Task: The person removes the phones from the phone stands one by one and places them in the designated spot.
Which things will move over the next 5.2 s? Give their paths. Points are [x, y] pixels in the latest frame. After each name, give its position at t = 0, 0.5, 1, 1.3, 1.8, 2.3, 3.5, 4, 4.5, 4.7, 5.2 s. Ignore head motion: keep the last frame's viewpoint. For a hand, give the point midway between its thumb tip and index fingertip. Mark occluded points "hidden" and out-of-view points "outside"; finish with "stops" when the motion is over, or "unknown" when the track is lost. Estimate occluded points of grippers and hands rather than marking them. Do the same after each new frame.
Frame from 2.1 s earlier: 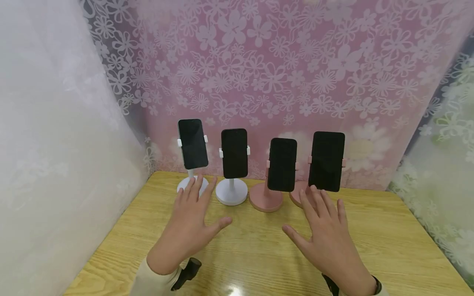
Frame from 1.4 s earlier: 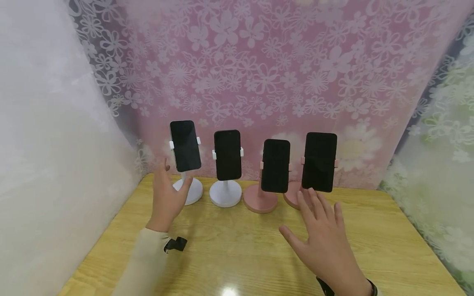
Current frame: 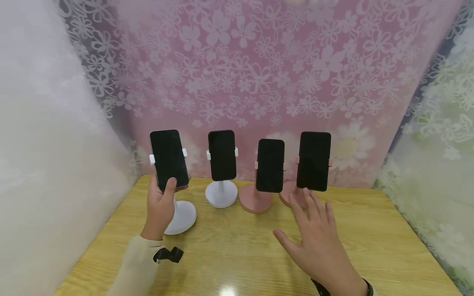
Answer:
black smartphone with pale blue edge: [169, 160] [187, 176] [238, 203] [247, 209] stops
white phone stand: [177, 210] [188, 224] [232, 255] [241, 257] [239, 249] [235, 245] [232, 244] [229, 239] [226, 239] stops
left hand: [177, 169] [194, 193] [239, 218] [248, 224] [237, 221] [234, 197] [233, 205] [234, 213] [233, 210] stops
right hand: [287, 212] [285, 214] [282, 213] [281, 213] [279, 215] [272, 204] [267, 208] stops

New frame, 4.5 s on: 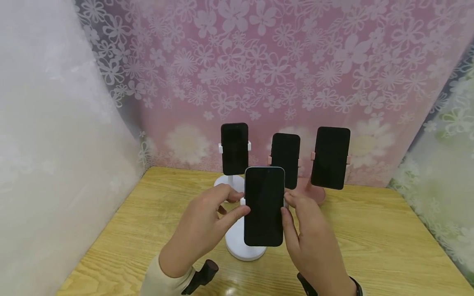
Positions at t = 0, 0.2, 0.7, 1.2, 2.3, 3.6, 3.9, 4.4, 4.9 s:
right hand: [287, 204] [288, 203] [287, 206] [286, 206] [287, 207] [284, 207] [284, 207] [289, 198] [255, 171]

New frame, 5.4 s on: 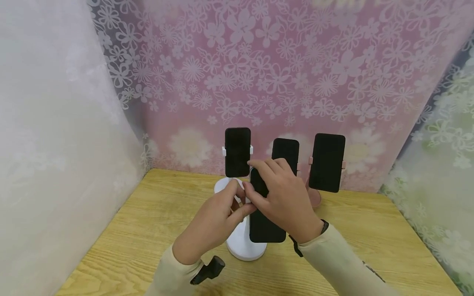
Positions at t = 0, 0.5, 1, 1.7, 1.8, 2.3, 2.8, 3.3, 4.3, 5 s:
black smartphone with pale blue edge: [268, 205] [269, 206] [269, 209] [272, 213] [272, 214] [273, 215] [275, 216] [273, 215] [273, 217] [273, 228]
right hand: [252, 175] [253, 176] [255, 179] [254, 182] [254, 182] [254, 183] [256, 182] [258, 178] [258, 180] [273, 188]

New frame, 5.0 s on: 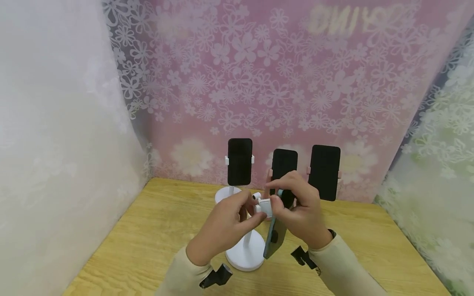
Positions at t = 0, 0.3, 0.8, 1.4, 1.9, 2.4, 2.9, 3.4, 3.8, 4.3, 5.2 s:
black smartphone with pale blue edge: [278, 223] [297, 239] [320, 268] [318, 263] [312, 256] [312, 257] [311, 258] [308, 252] stops
white phone stand: [246, 242] [245, 241] [246, 239] [245, 238] [246, 236] [247, 234] [247, 237] [248, 237] [250, 237] [253, 235] [253, 233]
right hand: [275, 191] [292, 212] [308, 241] [307, 235] [300, 230] [300, 234] [298, 233] [301, 209] [296, 215] [299, 212] [289, 202]

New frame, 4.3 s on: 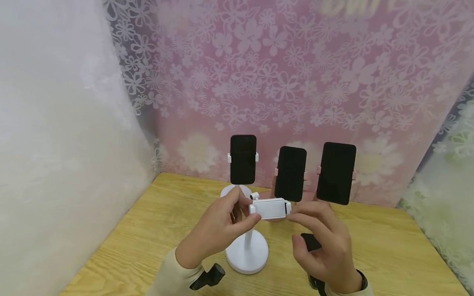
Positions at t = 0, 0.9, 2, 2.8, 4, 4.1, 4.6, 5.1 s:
white phone stand: [248, 242] [249, 240] [248, 236] [248, 237] [235, 251] [230, 251] [214, 245] [199, 223]
left hand: [260, 212] [261, 213] [249, 204] [260, 225] [246, 236] [243, 235] [225, 235] [206, 216]
right hand: [297, 222] [291, 207] [307, 201] [331, 206] [322, 215] [323, 215] [315, 217] [304, 220]

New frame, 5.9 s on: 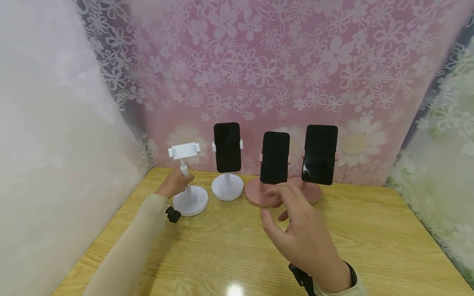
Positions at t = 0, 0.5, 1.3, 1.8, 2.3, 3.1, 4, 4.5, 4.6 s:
white phone stand: [187, 183] [190, 174] stops
black smartphone: [227, 147] [227, 147] [227, 147] [227, 147] [227, 147] [228, 149] [227, 154] [227, 161] [227, 162]
white phone stand: [227, 181] [227, 181] [227, 181] [227, 181] [227, 181] [228, 181] [228, 187] [227, 194] [227, 196]
left hand: [196, 177] [200, 170] [196, 170] [217, 195] [232, 201] [243, 197] [244, 206] [243, 214] [243, 216]
right hand: [269, 203] [265, 204] [262, 207] [272, 199] [275, 196] [276, 195] [272, 198] stops

